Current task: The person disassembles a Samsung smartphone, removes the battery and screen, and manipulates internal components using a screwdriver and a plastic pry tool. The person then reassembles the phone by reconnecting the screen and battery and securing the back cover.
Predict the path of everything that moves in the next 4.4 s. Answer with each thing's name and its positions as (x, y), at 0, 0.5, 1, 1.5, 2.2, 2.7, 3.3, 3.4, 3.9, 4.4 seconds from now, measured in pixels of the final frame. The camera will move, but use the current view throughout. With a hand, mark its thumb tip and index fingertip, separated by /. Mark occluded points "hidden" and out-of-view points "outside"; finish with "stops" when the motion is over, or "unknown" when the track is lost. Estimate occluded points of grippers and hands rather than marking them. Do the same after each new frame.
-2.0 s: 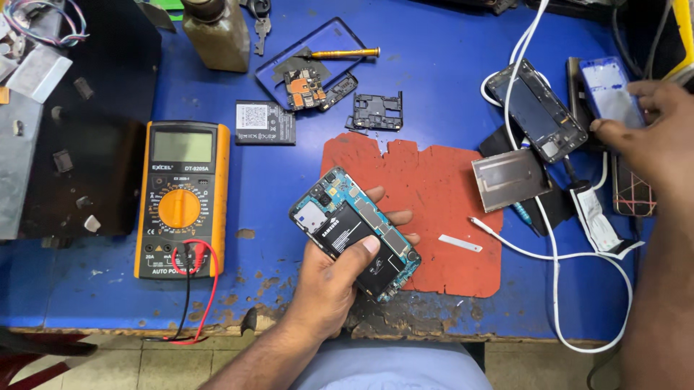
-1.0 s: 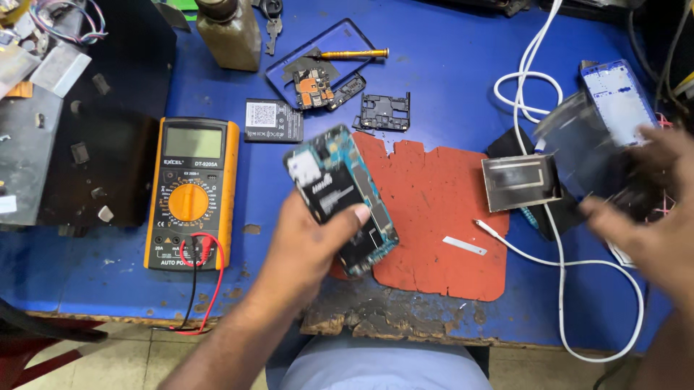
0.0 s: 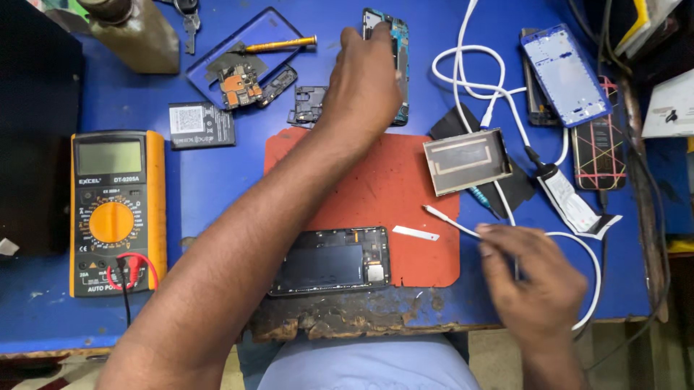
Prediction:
opened Samsung phone with battery and teal board: (390, 65) (399, 74) (386, 94) stops
black phone chassis: (330, 261) (330, 261) (338, 268) (327, 246) (376, 268) (373, 263) (366, 258) stops
thin silver cutter blade: (415, 233) (414, 233) (410, 241) (411, 248) (419, 264) (384, 250) (348, 252) (348, 251) (356, 230) (344, 223)
small square speaker module: (375, 272) (375, 272) (378, 279) (358, 224) hidden hidden (343, 240) stops
left hand: (388, 76)/(378, 31) (390, 73)/(388, 47) (323, 295)/(318, 230) (342, 301)/(305, 236) (336, 278)/(372, 199) (356, 304)/(333, 204) (340, 287)/(322, 202) stops
right hand: (484, 242)/(487, 230) (433, 239)/(433, 226) (425, 249)/(431, 240) (428, 254)/(432, 242) (435, 274)/(444, 263) (419, 268)/(410, 246) (375, 260)/(363, 245) (376, 260)/(364, 246) (383, 240)/(372, 224) (369, 233)/(358, 218)

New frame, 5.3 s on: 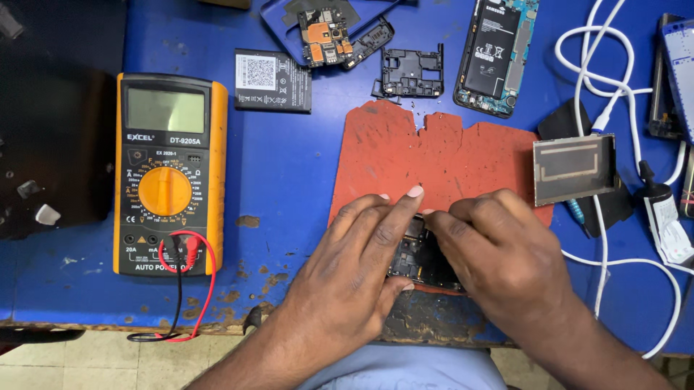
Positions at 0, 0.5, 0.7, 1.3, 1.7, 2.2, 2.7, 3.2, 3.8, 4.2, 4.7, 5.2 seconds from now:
black phone chassis: (432, 255) (446, 259) (451, 256) (441, 261) (451, 260) (452, 258) (459, 259) (456, 264) (457, 258) (450, 257) (445, 258) (444, 261)
thin silver cutter blade: hidden hidden hidden hidden (420, 208) (436, 218) (453, 228) (438, 225) (509, 230) (462, 232) (446, 231) (440, 232)
small square speaker module: (412, 228) (412, 228) (412, 228) (412, 228) (412, 228) (412, 228) (417, 229) (403, 217) (382, 199) (382, 193) stops
left hand: (406, 286)/(412, 187) (405, 286)/(410, 187) (405, 288)/(409, 187) (402, 286)/(409, 187) (404, 288)/(408, 188) (414, 282)/(408, 207) (411, 244)/(420, 216) (400, 250)/(427, 213) (374, 200)/(384, 173) (424, 292)/(440, 204) (423, 292)/(437, 205) (424, 293)/(436, 210)
right hand: (439, 233)/(434, 214) (439, 224)/(432, 206) (433, 213)/(429, 201) (435, 228)/(425, 208) (422, 204)/(422, 188) (439, 225)/(434, 217) (475, 240)/(477, 229) (455, 237)/(456, 226) (517, 237)/(522, 219) (483, 245)/(487, 228) (462, 244)/(466, 230) (457, 244)/(457, 229)

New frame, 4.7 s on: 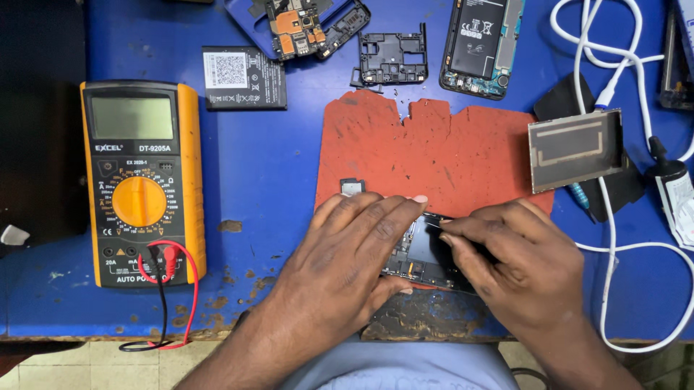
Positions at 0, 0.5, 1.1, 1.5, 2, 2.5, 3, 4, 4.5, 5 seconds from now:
black phone chassis: (434, 252) (433, 255) (425, 254) (447, 242) (436, 254) (428, 252) (453, 239) (452, 238) (437, 256) (435, 253)
right hand: (451, 237)/(454, 222) (446, 238)/(445, 221) (441, 256)/(437, 228) (446, 261)/(433, 234) (448, 246)/(442, 226) (446, 251)/(439, 225) (444, 264)/(433, 231) (442, 264)/(430, 230) (452, 236)/(447, 217) (447, 236)/(444, 218)

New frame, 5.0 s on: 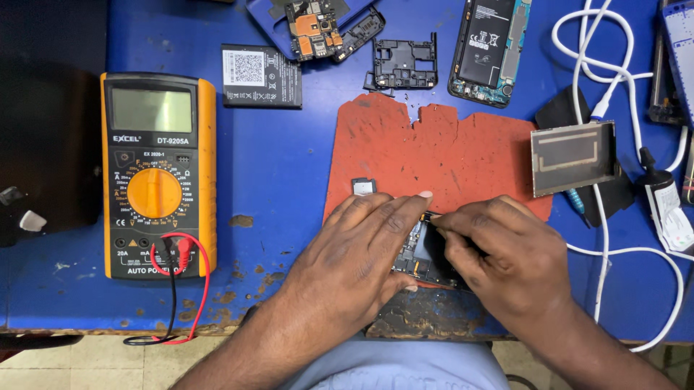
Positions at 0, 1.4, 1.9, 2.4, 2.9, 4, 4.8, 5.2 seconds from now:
black phone chassis: (436, 253) (451, 242) (446, 244) (434, 256) (446, 251) (437, 247) (450, 254) (444, 254)
thin silver cutter blade: (429, 219) (424, 223) (423, 223) (435, 219) (445, 215) (439, 221) hidden hidden
right hand: (447, 236)/(445, 219) (444, 250)/(433, 229) (440, 241)/(445, 237) (459, 250)/(448, 231) (469, 228)/(471, 211) (453, 246)/(447, 230) (482, 211)/(485, 202) (445, 224)/(443, 200)

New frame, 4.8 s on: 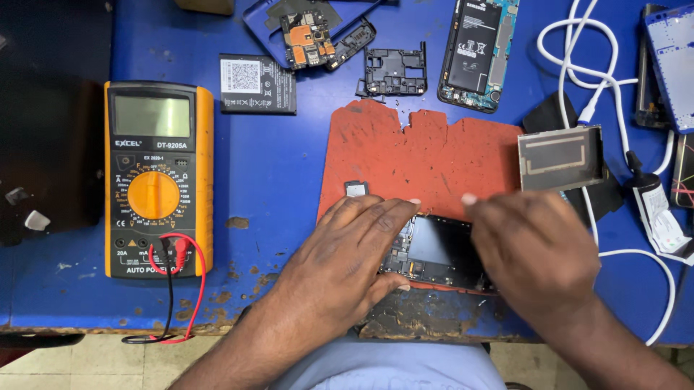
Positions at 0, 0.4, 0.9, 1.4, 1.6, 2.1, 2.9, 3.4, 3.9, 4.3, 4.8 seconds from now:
black phone chassis: (440, 253) (435, 254) (436, 254) (459, 245) (459, 245) (459, 245) (459, 245) (459, 245) (459, 245) (447, 252) (441, 250)
tiny button flex strip: hidden hidden (446, 238) (433, 278) (434, 279) (433, 279) (433, 283) (429, 276) (430, 181) (416, 172) (416, 172)
left hand: (405, 288)/(411, 203) (406, 290)/(408, 203) (407, 290)/(413, 205) (417, 286)/(434, 272) (417, 282)/(431, 275) (426, 299)/(443, 284) (429, 304)/(440, 286) (418, 284)/(417, 276) (401, 276)/(398, 241) (408, 288)/(410, 208) (404, 284)/(406, 199)
right hand: (471, 212)/(473, 203) (436, 225)/(433, 202) (459, 249)/(448, 233) (452, 282)/(460, 263) (458, 285)/(453, 263) (446, 290)/(436, 281) (443, 293)/(437, 287) (438, 289)/(446, 272) (451, 188)/(452, 177) (462, 207)/(454, 192) (444, 223)/(435, 205)

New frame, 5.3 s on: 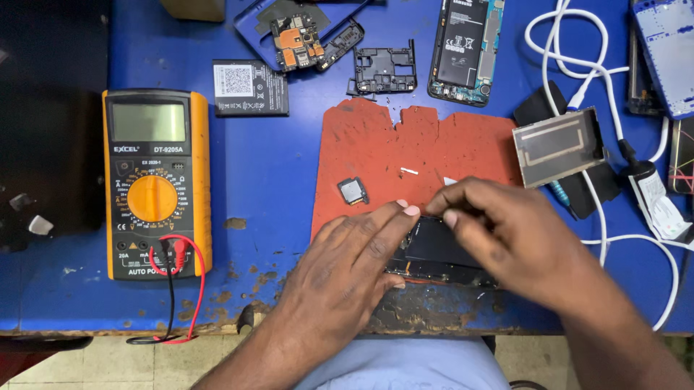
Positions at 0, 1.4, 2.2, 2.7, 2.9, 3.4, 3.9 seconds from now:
black phone chassis: (439, 251) (458, 253) (445, 251) (451, 256) (449, 256) (448, 256) (443, 255)
left hand: (396, 285)/(408, 209) (396, 279)/(408, 210) (401, 284)/(406, 204) (405, 288)/(405, 208) (371, 280)/(369, 227) (340, 277)/(348, 248) (344, 276)/(352, 248)
right hand: (451, 223)/(439, 207) (439, 213)/(431, 217) (516, 218)/(513, 204) (535, 255)/(535, 249) (524, 266)/(521, 259) (463, 297)/(469, 256) (461, 296)/(469, 251)

